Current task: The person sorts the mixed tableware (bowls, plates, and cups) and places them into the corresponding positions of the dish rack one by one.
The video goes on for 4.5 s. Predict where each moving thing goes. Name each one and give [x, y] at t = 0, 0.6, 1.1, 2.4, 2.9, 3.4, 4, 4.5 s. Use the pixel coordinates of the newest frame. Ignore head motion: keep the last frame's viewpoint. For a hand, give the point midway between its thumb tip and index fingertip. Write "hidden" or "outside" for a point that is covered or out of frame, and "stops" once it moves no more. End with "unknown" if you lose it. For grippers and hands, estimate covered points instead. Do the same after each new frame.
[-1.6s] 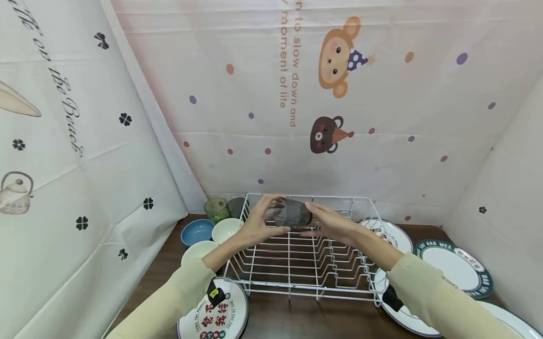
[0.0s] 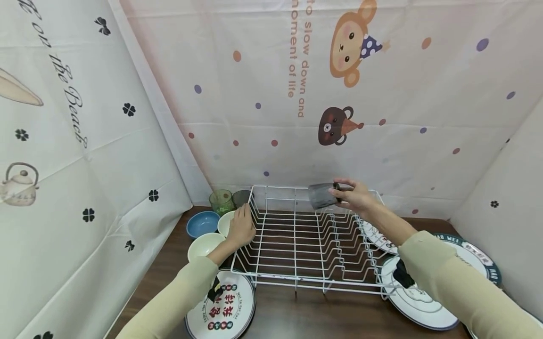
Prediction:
small gray glass cup: [323, 195] [318, 187] [312, 195] [310, 204] stops
right hand: [335, 185] [322, 180] [314, 188] [311, 199] [308, 201] [308, 200] [309, 199] [320, 191]

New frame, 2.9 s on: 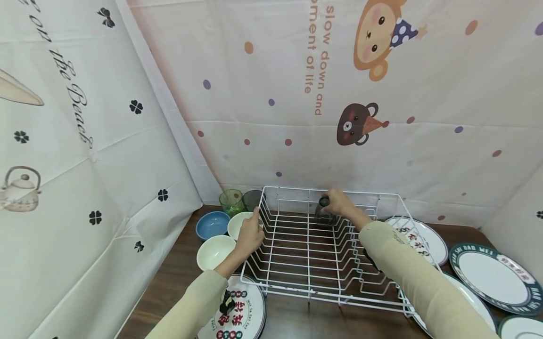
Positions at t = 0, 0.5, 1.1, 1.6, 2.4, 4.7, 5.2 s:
left hand: [258, 219] [258, 219] [258, 219] [258, 219] [258, 219] [228, 194] [230, 196]
right hand: [324, 205] [323, 204] [324, 203] [336, 195] [406, 207] unknown

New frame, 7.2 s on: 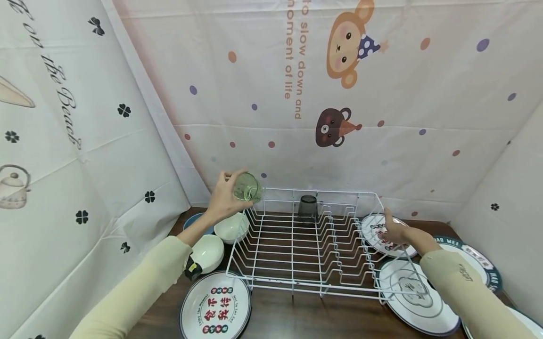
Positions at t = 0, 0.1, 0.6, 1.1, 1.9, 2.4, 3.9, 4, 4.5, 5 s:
green glass cup: [247, 188] [250, 191] [261, 198] [267, 209] [288, 222] [296, 227] [318, 220] [321, 220] [313, 227] [303, 219]
left hand: [252, 188] [255, 191] [263, 199] [268, 211] [286, 224] [294, 229] [257, 217] [253, 218] [247, 224] [244, 225]
right hand: [388, 222] [388, 222] [388, 222] [385, 210] [332, 200] [316, 214] [335, 211] [336, 210] [326, 215] [311, 207]

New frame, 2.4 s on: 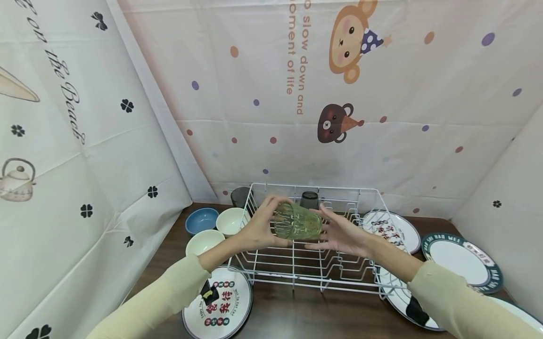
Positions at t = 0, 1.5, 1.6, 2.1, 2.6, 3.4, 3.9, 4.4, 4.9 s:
green glass cup: [297, 222] [319, 216] [322, 216] [314, 223] [304, 214] [287, 195] [285, 199] [285, 203] [283, 203]
left hand: [295, 224] [259, 212] [255, 213] [249, 219] stops
right hand: [318, 209] [336, 207] [337, 205] [327, 210] [312, 202] [287, 184] [281, 189] [281, 196] [282, 197]

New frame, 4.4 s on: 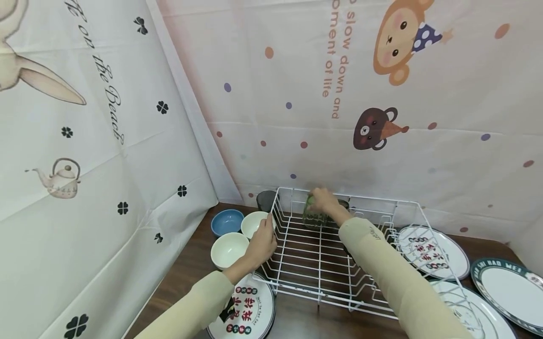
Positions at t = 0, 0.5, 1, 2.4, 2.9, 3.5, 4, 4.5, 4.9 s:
left hand: [272, 225] [273, 226] [273, 226] [273, 226] [274, 227] [271, 219] [262, 195] [272, 199] [272, 196]

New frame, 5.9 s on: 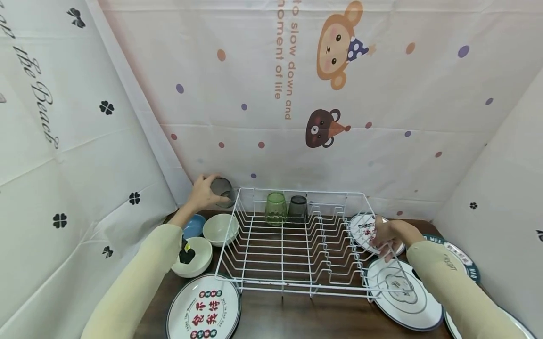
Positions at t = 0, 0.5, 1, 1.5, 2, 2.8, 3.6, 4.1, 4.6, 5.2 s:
large gray glass cup: [223, 192] [242, 194] [259, 211] [262, 216] [274, 230] [286, 220] [298, 209] [294, 205] [275, 205] [257, 214]
left hand: [224, 188] [243, 192] [259, 211] [261, 216] [273, 231] [287, 222] [246, 219] [234, 232] stops

